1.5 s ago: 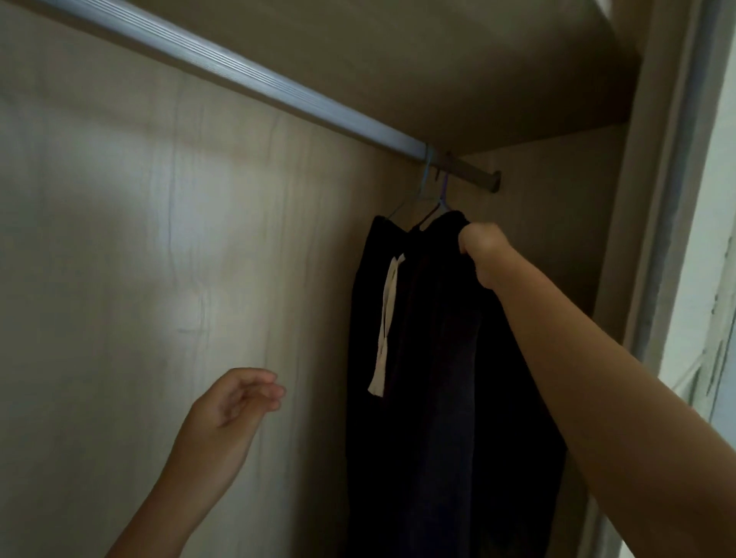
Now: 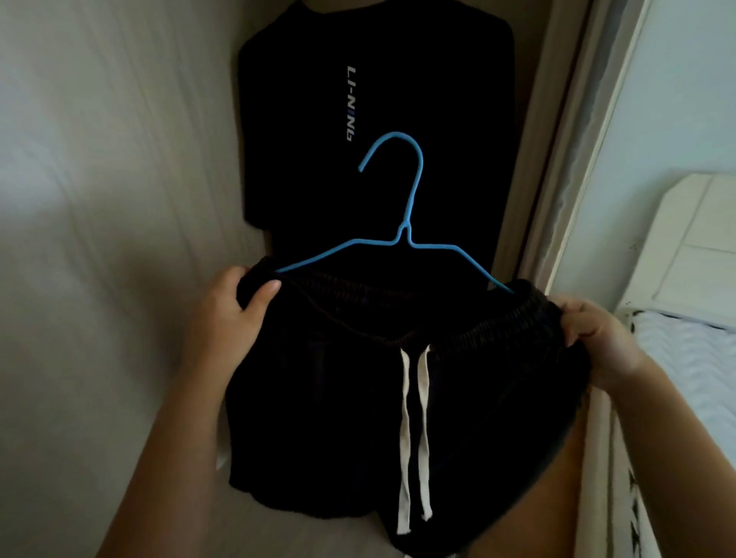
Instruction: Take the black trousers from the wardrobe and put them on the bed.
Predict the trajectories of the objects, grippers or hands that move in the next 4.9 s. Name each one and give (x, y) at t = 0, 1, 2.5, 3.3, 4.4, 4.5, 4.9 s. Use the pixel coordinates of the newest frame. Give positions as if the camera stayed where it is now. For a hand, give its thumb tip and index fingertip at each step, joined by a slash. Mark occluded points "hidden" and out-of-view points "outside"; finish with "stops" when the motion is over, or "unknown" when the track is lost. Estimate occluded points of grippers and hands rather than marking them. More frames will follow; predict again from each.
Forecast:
black drawstring trousers on blue hanger: (397, 403) outside hidden hidden hidden hidden hidden
left hand: (273, 278)/(259, 274) outside unknown

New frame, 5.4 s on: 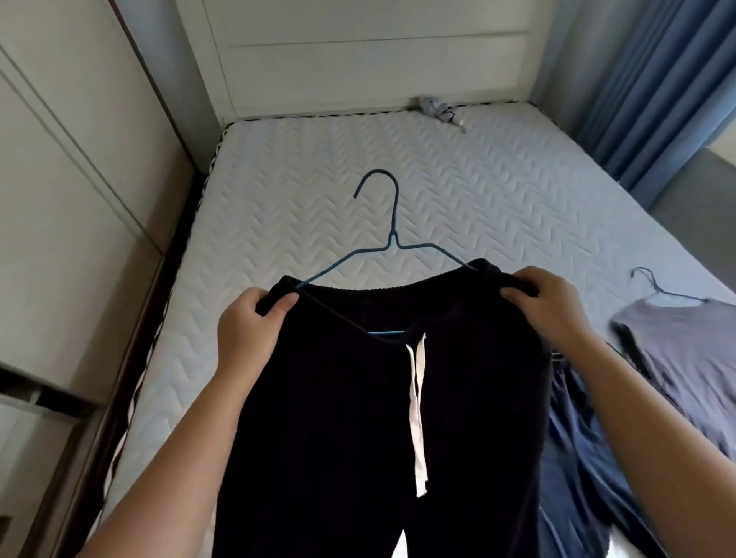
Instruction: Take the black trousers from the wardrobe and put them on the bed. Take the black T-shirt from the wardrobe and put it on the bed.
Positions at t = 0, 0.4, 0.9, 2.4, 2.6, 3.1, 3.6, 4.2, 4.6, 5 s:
black drawstring trousers on blue hanger: (385, 437) (381, 399) (382, 411) (362, 436) (362, 436) (362, 436) (362, 436) (362, 436) (362, 436) hidden
left hand: (294, 290)/(282, 304) (329, 285)/(322, 293) (330, 316)/(324, 321) outside outside outside outside outside outside outside
right hand: (501, 286)/(499, 283) (445, 295)/(453, 298) (427, 320)/(434, 326) outside outside outside outside outside outside outside

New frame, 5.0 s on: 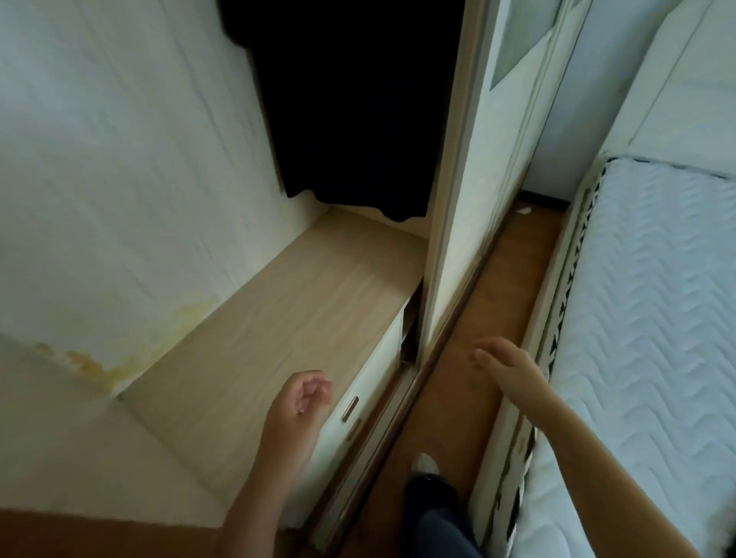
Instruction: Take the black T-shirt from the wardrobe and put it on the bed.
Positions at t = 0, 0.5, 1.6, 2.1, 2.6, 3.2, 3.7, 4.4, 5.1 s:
black Li-Ning T-shirt on purple hanger: (351, 98) (351, 98) outside outside outside (307, 100) (353, 190) (496, 318) outside
left hand: (338, 381)/(334, 377) (321, 91)/(315, 95) outside outside outside (165, 11)/(151, 34) (296, 138)/(286, 161) (497, 254)/(487, 254) outside
right hand: (473, 350)/(466, 343) (423, 19)/(410, 6) outside outside outside (377, 2)/outside (449, 155)/(450, 152) (672, 365)/(671, 355) unknown

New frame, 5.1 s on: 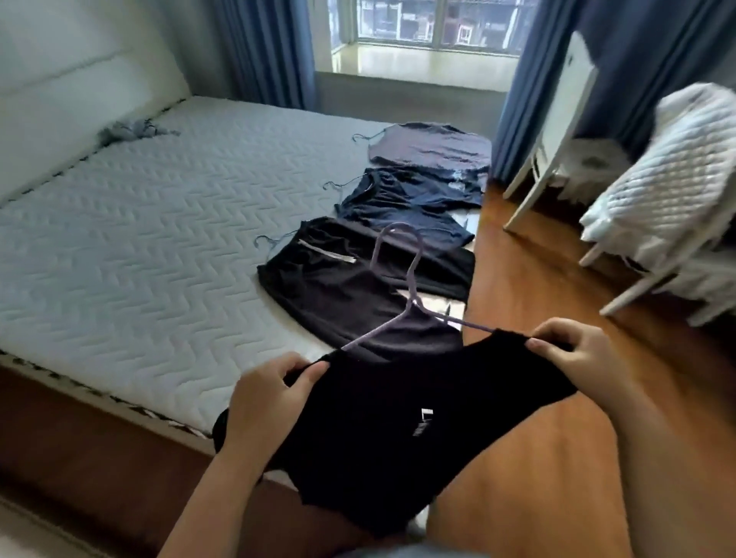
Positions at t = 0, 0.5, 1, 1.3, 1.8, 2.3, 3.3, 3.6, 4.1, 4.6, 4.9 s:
black Li-Ning T-shirt on purple hanger: (391, 437) (592, 472) (712, 495) (653, 404) (537, 321) (573, 364) (438, 353) (377, 349) (331, 367) (332, 377) (334, 375)
left hand: (323, 361)/(317, 375) (637, 353)/(616, 356) outside/(714, 362) (616, 292)/(608, 297) (519, 263)/(521, 274) (615, 374)/(617, 388) (368, 341)/(366, 358) (262, 326)/(269, 342) (226, 351)/(227, 360) (238, 369)/(237, 377) (243, 365)/(236, 372)
right hand: (522, 342)/(519, 336) outside outside outside (639, 237)/(643, 239) (628, 256)/(647, 250) (408, 214)/(420, 209) (328, 234)/(340, 232) (287, 276)/(292, 276) (290, 296)/(295, 293) (302, 287)/(297, 285)

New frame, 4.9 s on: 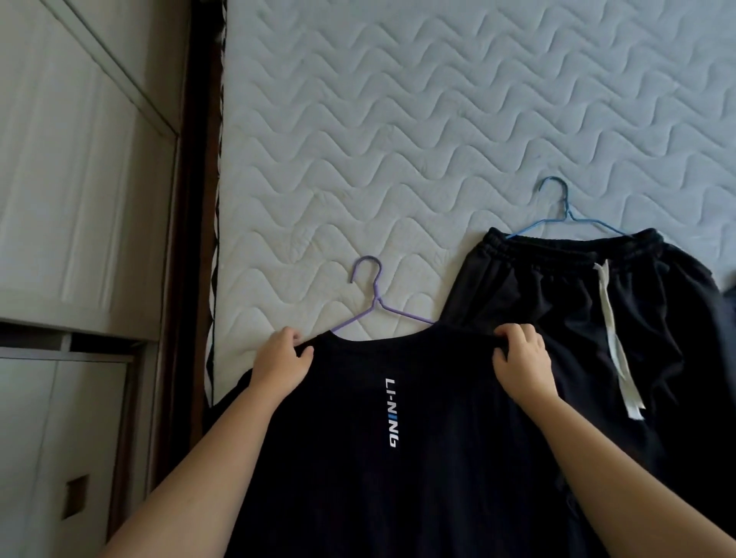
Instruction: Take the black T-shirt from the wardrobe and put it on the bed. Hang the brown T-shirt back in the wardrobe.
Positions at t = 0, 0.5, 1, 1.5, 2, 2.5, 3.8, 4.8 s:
black Li-Ning T-shirt on purple hanger: (391, 460) (401, 527) (401, 527) (401, 527) (401, 527) (401, 527) hidden hidden
left hand: (309, 345)/(300, 337) outside outside outside outside outside outside outside
right hand: (501, 348)/(500, 330) outside outside outside unknown

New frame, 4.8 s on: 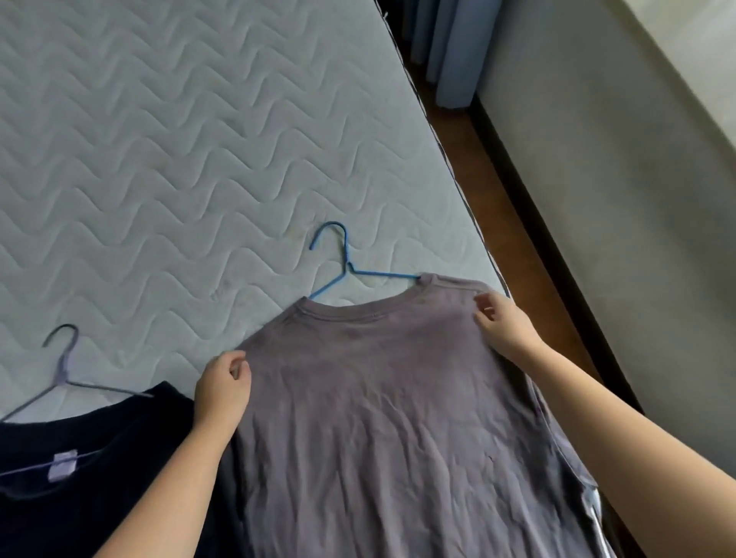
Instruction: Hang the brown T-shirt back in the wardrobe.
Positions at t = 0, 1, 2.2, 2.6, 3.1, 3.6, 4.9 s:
brown T-shirt on blue hanger: (397, 426) (418, 469) hidden hidden hidden hidden hidden
left hand: (241, 362)/(242, 354) (286, 380)/(277, 385) unknown
right hand: (475, 311)/(475, 298) (569, 358)/(568, 365) unknown

